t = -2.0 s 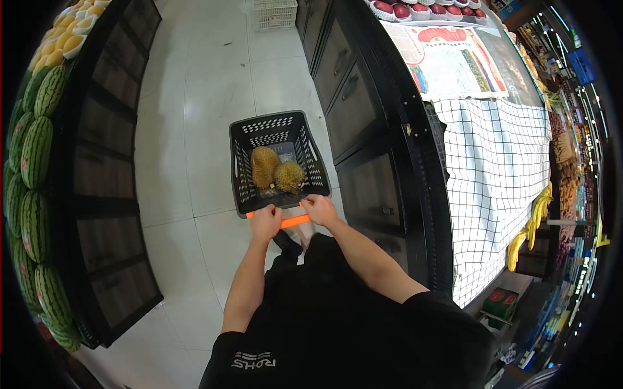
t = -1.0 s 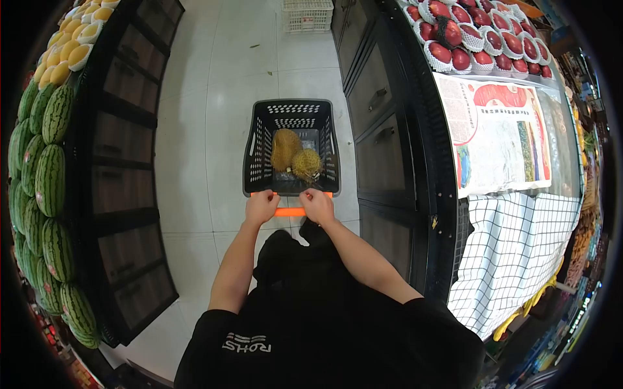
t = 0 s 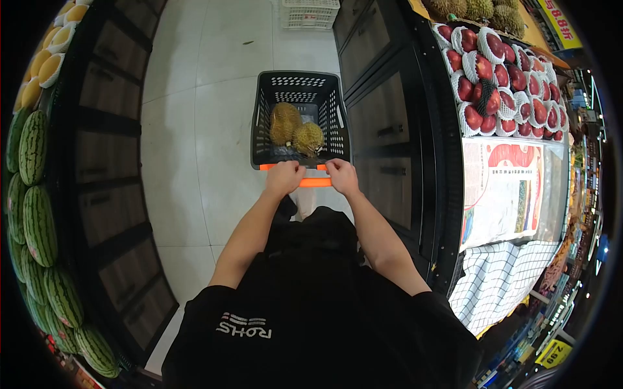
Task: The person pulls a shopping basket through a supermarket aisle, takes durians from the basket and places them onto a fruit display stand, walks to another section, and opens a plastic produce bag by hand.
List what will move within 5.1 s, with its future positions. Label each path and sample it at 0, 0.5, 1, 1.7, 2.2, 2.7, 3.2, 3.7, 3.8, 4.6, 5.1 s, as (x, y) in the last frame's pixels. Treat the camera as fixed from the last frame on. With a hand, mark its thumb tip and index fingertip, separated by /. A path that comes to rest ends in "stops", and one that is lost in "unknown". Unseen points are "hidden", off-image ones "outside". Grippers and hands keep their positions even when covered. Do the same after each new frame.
black shopping basket with orange handle: (301, 122) (306, 85) (319, 49) (325, 28) (324, 17) (320, 14) (323, 13) (324, 7) (325, 7) (326, 11) (334, 11)
left hand: (302, 167)/(296, 172) (300, 129)/(292, 135) (301, 84)/(294, 89) (304, 58)/(298, 63) (314, 47)/(304, 53) (318, 54)/(310, 54) (321, 52)/(314, 52) (327, 42)/(322, 44) (328, 42)/(322, 44) (322, 54)/(318, 54) (330, 50)/(328, 50)
right hand: (330, 163)/(329, 165) (325, 130)/(325, 133) (326, 87)/(326, 92) (329, 60)/(329, 66) (335, 45)/(335, 51) (346, 45)/(352, 49) (347, 44)/(350, 47) (346, 36)/(348, 39) (347, 35)/(348, 39) (347, 42)/(346, 50) (356, 37)/(356, 45)

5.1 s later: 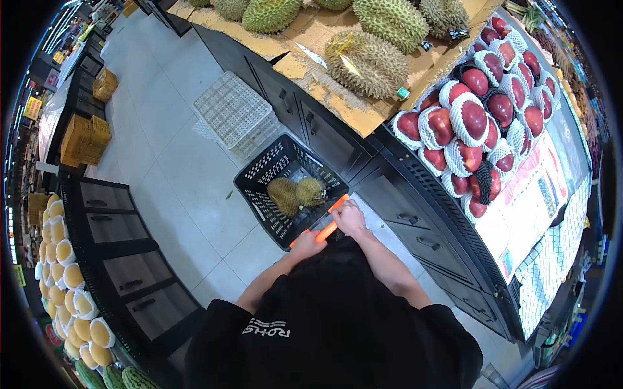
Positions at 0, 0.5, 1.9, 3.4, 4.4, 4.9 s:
black shopping basket with orange handle: (291, 191) (291, 180) (279, 174) (284, 165) (287, 168) (288, 169)
left hand: (325, 243)/(321, 236) (322, 228)/(320, 222) (196, 244)/(199, 246) (219, 163)/(220, 166) (209, 158)/(211, 159) (216, 150)/(217, 152)
right hand: (334, 211)/(339, 215) (332, 197)/(337, 202) (311, 194)/(312, 200) (324, 181)/(326, 193) stops

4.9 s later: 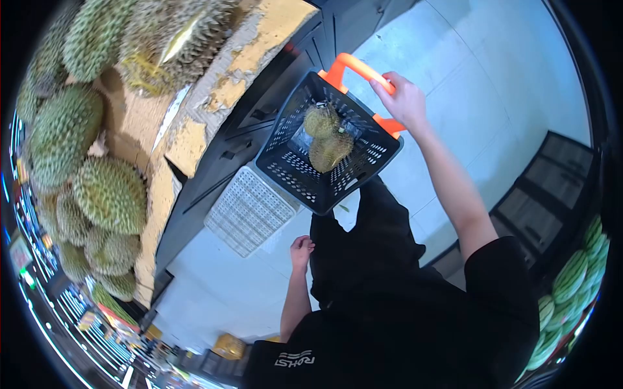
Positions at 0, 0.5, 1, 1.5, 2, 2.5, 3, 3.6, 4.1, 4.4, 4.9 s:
black shopping basket with orange handle: (328, 141) (291, 165) stops
round yellow-green durian: (321, 121) (321, 121) (321, 121) (319, 124) (320, 123) (319, 126) (319, 140) (302, 217) (205, 240) (139, 199) (141, 162)
left hand: (307, 239)/(309, 236) (298, 170)/(299, 169) (299, 126)/(298, 134) (304, 120)/(305, 128) (305, 120)/(305, 127) (303, 122)/(304, 127) (296, 143)/(297, 143) (273, 246)/(256, 224) (191, 301)/(161, 262) (136, 255)/(116, 229) (132, 217)/(112, 196)
right hand: (373, 83)/(385, 80) (323, 137)/(327, 135) (331, 111)/(339, 111) (333, 111)/(337, 114) (333, 110)/(335, 113) (332, 111)/(335, 116) (336, 128)/(335, 132) (342, 223)/(336, 208) (246, 236)/(239, 216) (158, 180)/(154, 165) (162, 138)/(157, 124)

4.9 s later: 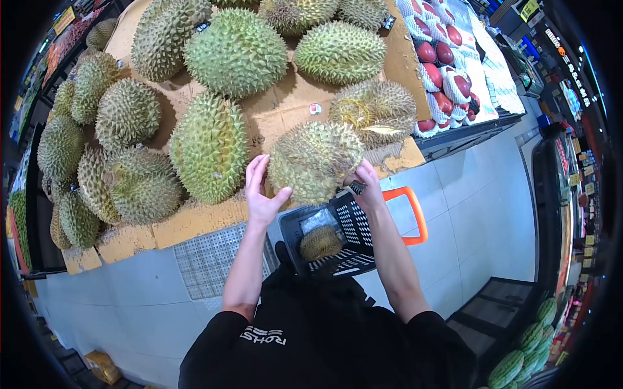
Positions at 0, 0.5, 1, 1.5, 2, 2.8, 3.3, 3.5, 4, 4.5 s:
round yellow-green durian: (314, 161) (313, 159) (313, 159) (309, 163) (312, 171) (291, 134) (286, 129) (286, 127) (286, 127) (288, 135)
left hand: (292, 188)/(268, 156) (287, 185)/(265, 156) (285, 187)/(265, 163) (266, 183)/(280, 180) (276, 184)/(280, 182) (254, 152)/(270, 138) (252, 148)/(268, 136) (253, 147)/(270, 138) (252, 147)/(270, 140) (275, 165)/(264, 165)
right hand: (355, 166)/(348, 155) (364, 155)/(349, 151) (356, 154)/(346, 151) (353, 159)/(344, 153) (354, 174)/(346, 157) (319, 134)/(331, 114) (307, 121)/(315, 109) (306, 120)/(317, 110) (304, 118)/(317, 103) (309, 132)/(320, 111)

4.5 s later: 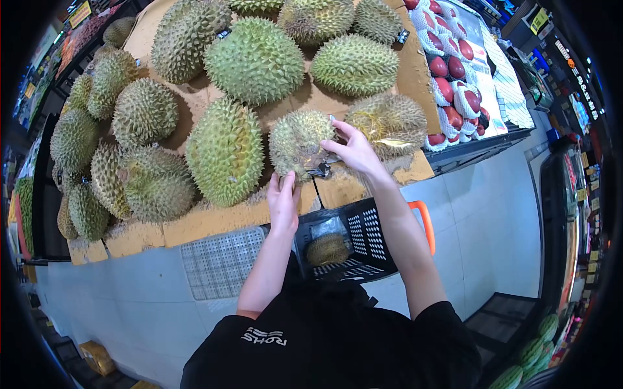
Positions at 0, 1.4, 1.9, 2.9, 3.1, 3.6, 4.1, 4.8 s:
left hand: (289, 172)/(278, 172) (287, 173)/(284, 178) (288, 174)/(282, 172) (287, 172)/(272, 166) (288, 172)/(272, 166) (298, 177)/(285, 170) (322, 173)/(304, 169) (313, 199)/(308, 190)
right hand: (324, 142)/(334, 122) (312, 114)/(323, 112) (318, 115)/(325, 114) (318, 135)/(323, 124) (326, 137)/(330, 126) (321, 134)/(326, 125) (306, 118)/(304, 108) (328, 125)/(323, 114)

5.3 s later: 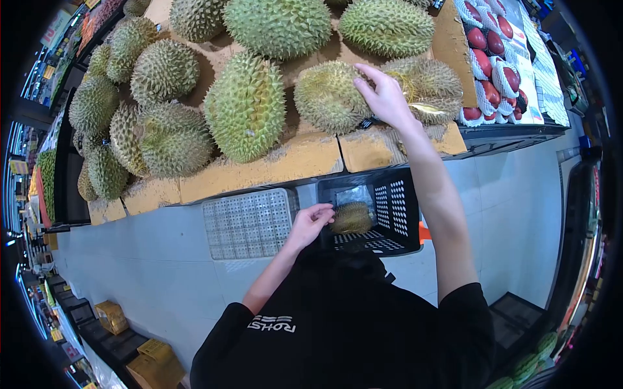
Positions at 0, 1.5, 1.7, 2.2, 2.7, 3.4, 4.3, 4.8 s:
black shopping basket with orange handle: (367, 213) (374, 219) (373, 219) (371, 221) (375, 222) (378, 237) (353, 284) (334, 308)
left hand: (330, 212)/(332, 207) (305, 296)/(304, 296) (319, 289)/(316, 284) (302, 329)/(302, 327) (320, 322)/(318, 320) (381, 318)/(377, 316) (382, 341)/(380, 337) (374, 341)/(369, 338)
right hand: (358, 82)/(357, 69) (450, 207)/(456, 205) (450, 206)/(456, 203) (449, 207)/(456, 203) (451, 198)/(458, 193) (437, 197)/(441, 188) (393, 250)/(396, 239) (371, 292)/(373, 275)

